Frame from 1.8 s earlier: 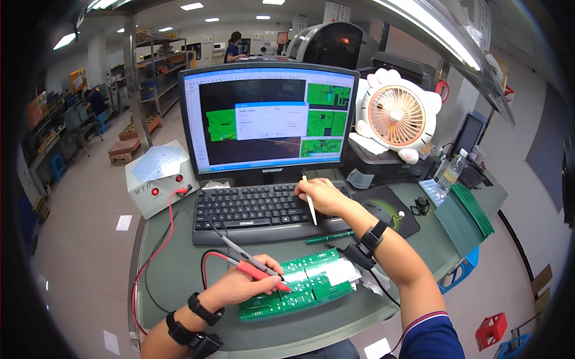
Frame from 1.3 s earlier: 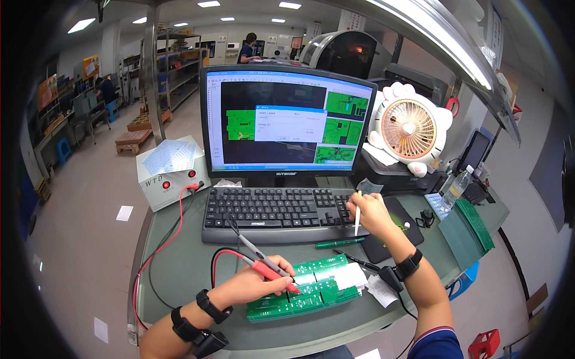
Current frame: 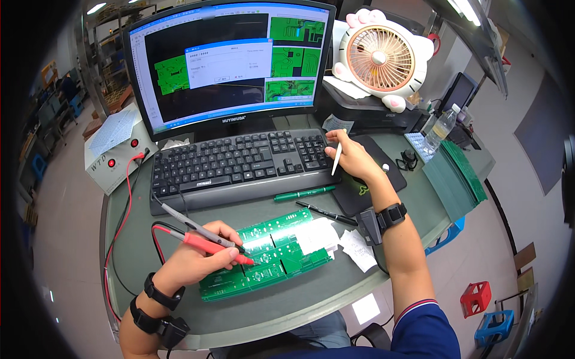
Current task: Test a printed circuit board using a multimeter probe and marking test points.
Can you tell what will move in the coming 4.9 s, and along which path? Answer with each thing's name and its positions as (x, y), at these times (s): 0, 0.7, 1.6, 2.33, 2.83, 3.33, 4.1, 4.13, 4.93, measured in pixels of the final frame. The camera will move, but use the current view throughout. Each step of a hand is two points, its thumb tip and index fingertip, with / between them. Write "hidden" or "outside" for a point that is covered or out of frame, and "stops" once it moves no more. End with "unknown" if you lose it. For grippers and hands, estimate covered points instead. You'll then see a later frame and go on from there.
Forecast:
white pen-like scraper tool: (337, 158) (326, 164) (325, 147) (318, 148) (329, 167) (330, 159) (345, 141) (346, 141) (348, 149)
right hand: (328, 150)/(331, 137) (312, 157)/(312, 156) (313, 136)/(315, 138) (308, 134)/(309, 136) (313, 162)/(315, 162) (317, 145)/(319, 147) (333, 128)/(331, 121) (333, 129)/(330, 122) (328, 134)/(327, 138)

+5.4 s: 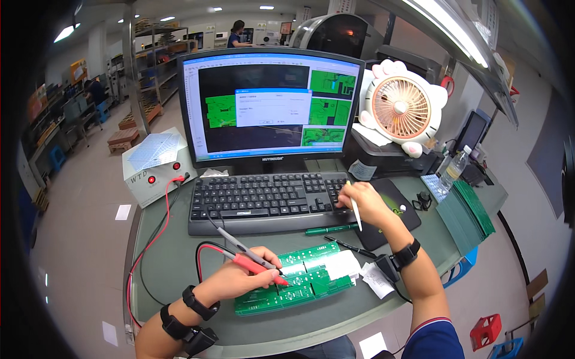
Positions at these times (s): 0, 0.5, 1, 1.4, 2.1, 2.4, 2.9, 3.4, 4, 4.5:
white pen-like scraper tool: (355, 207) (356, 192) (363, 188) (360, 194) (354, 199) (352, 196) (370, 180) (367, 184) (356, 207) (358, 193)
right hand: (342, 199)/(345, 199) (343, 181)/(346, 176) (350, 178)/(352, 166) (349, 183)/(350, 171) (343, 185)/(343, 187) (342, 184)/(344, 186) (359, 169)/(361, 163) (357, 171)/(357, 168) (341, 197)/(342, 197) (345, 182)/(345, 178)

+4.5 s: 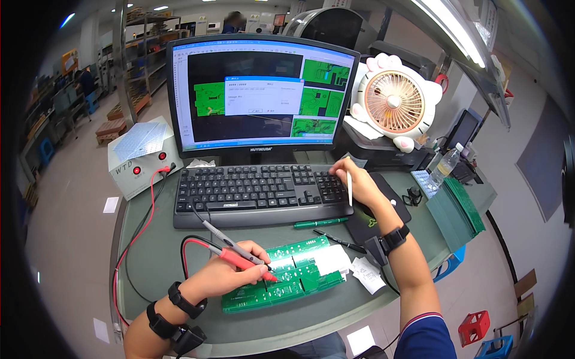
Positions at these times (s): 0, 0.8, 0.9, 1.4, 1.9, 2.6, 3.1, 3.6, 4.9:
red and grey multimeter probes: (239, 255) (237, 255) (237, 255) (238, 254) (241, 253) (213, 226) (209, 219) (195, 213) (190, 219)
white pen-like scraper tool: (349, 188) (374, 186) (369, 188) (347, 205) (348, 190) (342, 261) (338, 265) (348, 270) (374, 231)
black marker pen: (340, 241) (340, 241) (340, 241) (340, 241) (340, 241) (340, 241) (340, 241) (340, 241) (363, 209)
left hand: (267, 269)/(267, 265) (265, 267)/(264, 263) (265, 268)/(264, 264) (264, 267)/(265, 263) (269, 269)/(269, 264) (219, 217)/(234, 228) (211, 208)/(229, 220) (193, 194)/(216, 213) (206, 210)/(221, 230)
right hand: (336, 175)/(336, 172) (351, 168)/(347, 166) (349, 170)/(345, 169) (334, 191)/(334, 191) (341, 174)/(341, 176) (327, 286)/(318, 244) (326, 294)/(315, 253) (331, 292)/(325, 260) (362, 233)/(360, 218)

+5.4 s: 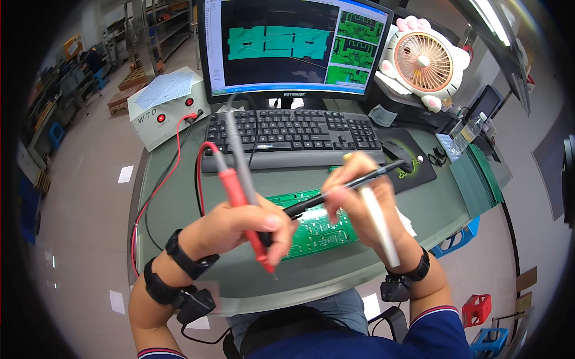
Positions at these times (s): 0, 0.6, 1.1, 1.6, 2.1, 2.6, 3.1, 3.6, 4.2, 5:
red and grey multimeter probes: (243, 205) (221, 210) (221, 211) (217, 209) (206, 202) (238, 196) (239, 195) (240, 195) (189, 176) (199, 184)
white pen-like scraper tool: (374, 214) (331, 249) (334, 259) (353, 247) (345, 247) (374, 172) (324, 199) (354, 197) (359, 246) (367, 160)
black marker pen: (350, 186) (325, 220) (324, 233) (341, 219) (333, 228) (363, 138) (321, 175) (352, 169) (348, 229) hidden
black marker cap: (289, 213) (256, 210) (255, 209) (252, 206) (219, 171) hidden hidden hidden hidden hidden
green printed circuit board: (314, 224) (314, 224) (314, 224) (314, 224) (313, 222) (314, 196) (310, 191) (310, 193) (311, 217) (317, 220)
left hand: (271, 217)/(272, 257) (244, 220)/(253, 250) (244, 219)/(249, 249) (239, 215)/(247, 242) (242, 210)/(257, 189) (264, 208)/(242, 223) (263, 204)/(248, 221) (263, 206)/(247, 221) (205, 162)/(225, 161) (212, 166)/(230, 174)
right hand: (331, 187)/(342, 182) (298, 228)/(311, 225) (299, 242)/(311, 236) (314, 230)/(324, 226) (330, 255)/(321, 221) (327, 138)/(323, 140) (292, 182)/(305, 177) (316, 173)/(317, 166) (346, 218)/(342, 212) (364, 149)/(357, 145)

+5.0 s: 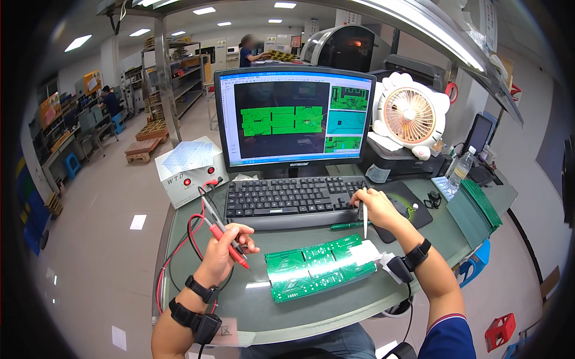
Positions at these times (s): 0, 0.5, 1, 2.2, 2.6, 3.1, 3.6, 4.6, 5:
red and grey multimeter probes: (225, 239) (257, 224) (256, 222) (257, 222) (250, 218) (246, 228) (264, 252) (253, 242) (250, 259)
white pen-like scraper tool: (365, 215) (367, 216) (365, 218) (367, 216) (370, 211) (367, 214) (377, 224) (358, 214) (345, 280)
black marker pen: hidden hidden hidden hidden hidden hidden (349, 215) (348, 203) (361, 229)
left hand: (235, 225)/(250, 233) (257, 211)/(275, 221) (258, 211)/(275, 220) (258, 211)/(274, 223) (250, 206)/(267, 220) (254, 213)/(258, 240) (273, 255)/(267, 281) (266, 232)/(268, 267) (261, 255)/(257, 283)
right hand: (361, 206)/(355, 203) (364, 206)/(357, 203) (361, 208)/(355, 206) (358, 206)/(359, 203) (361, 202)/(361, 200) (354, 204)/(356, 203) (347, 203)/(342, 212) (334, 200)/(342, 202) (315, 281)/(310, 277)

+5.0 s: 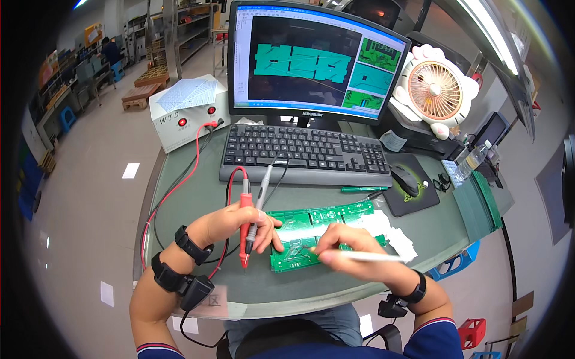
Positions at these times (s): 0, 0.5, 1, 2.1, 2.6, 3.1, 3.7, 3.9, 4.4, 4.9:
red and grey multimeter probes: (251, 218) (261, 228) (260, 231) (259, 228) (264, 231) (242, 213) (211, 185) (221, 185) (281, 222) (278, 217)
white pen-like scraper tool: (359, 256) (338, 272) (338, 273) (395, 225) (351, 256) (411, 240) (481, 200) (502, 211) (441, 209) (383, 225)
green printed circuit board: (326, 235) (326, 236) (324, 236) (327, 236) (326, 237) (330, 236) (462, 163) (493, 188) (486, 196) (486, 196)
white paper slip: (376, 223) (376, 223) (376, 223) (381, 224) (328, 258) (409, 243) stops
left hand: (264, 215)/(255, 248) (274, 227)/(263, 251) (274, 230)/(268, 252) (275, 228)/(264, 249) (278, 228)/(264, 251) (250, 200)/(248, 238) (212, 160)/(219, 192) (223, 159)/(232, 188) (301, 228)/(300, 234) (291, 216)/(295, 237)
right hand: (326, 253)/(320, 247) (308, 267)/(311, 259) (310, 267)/(316, 263) (375, 225)/(380, 221) (329, 258)/(334, 253) (387, 264)/(390, 226) (467, 201)/(477, 188) (493, 205)/(501, 206) (425, 215)/(428, 194) (375, 256)/(372, 216)

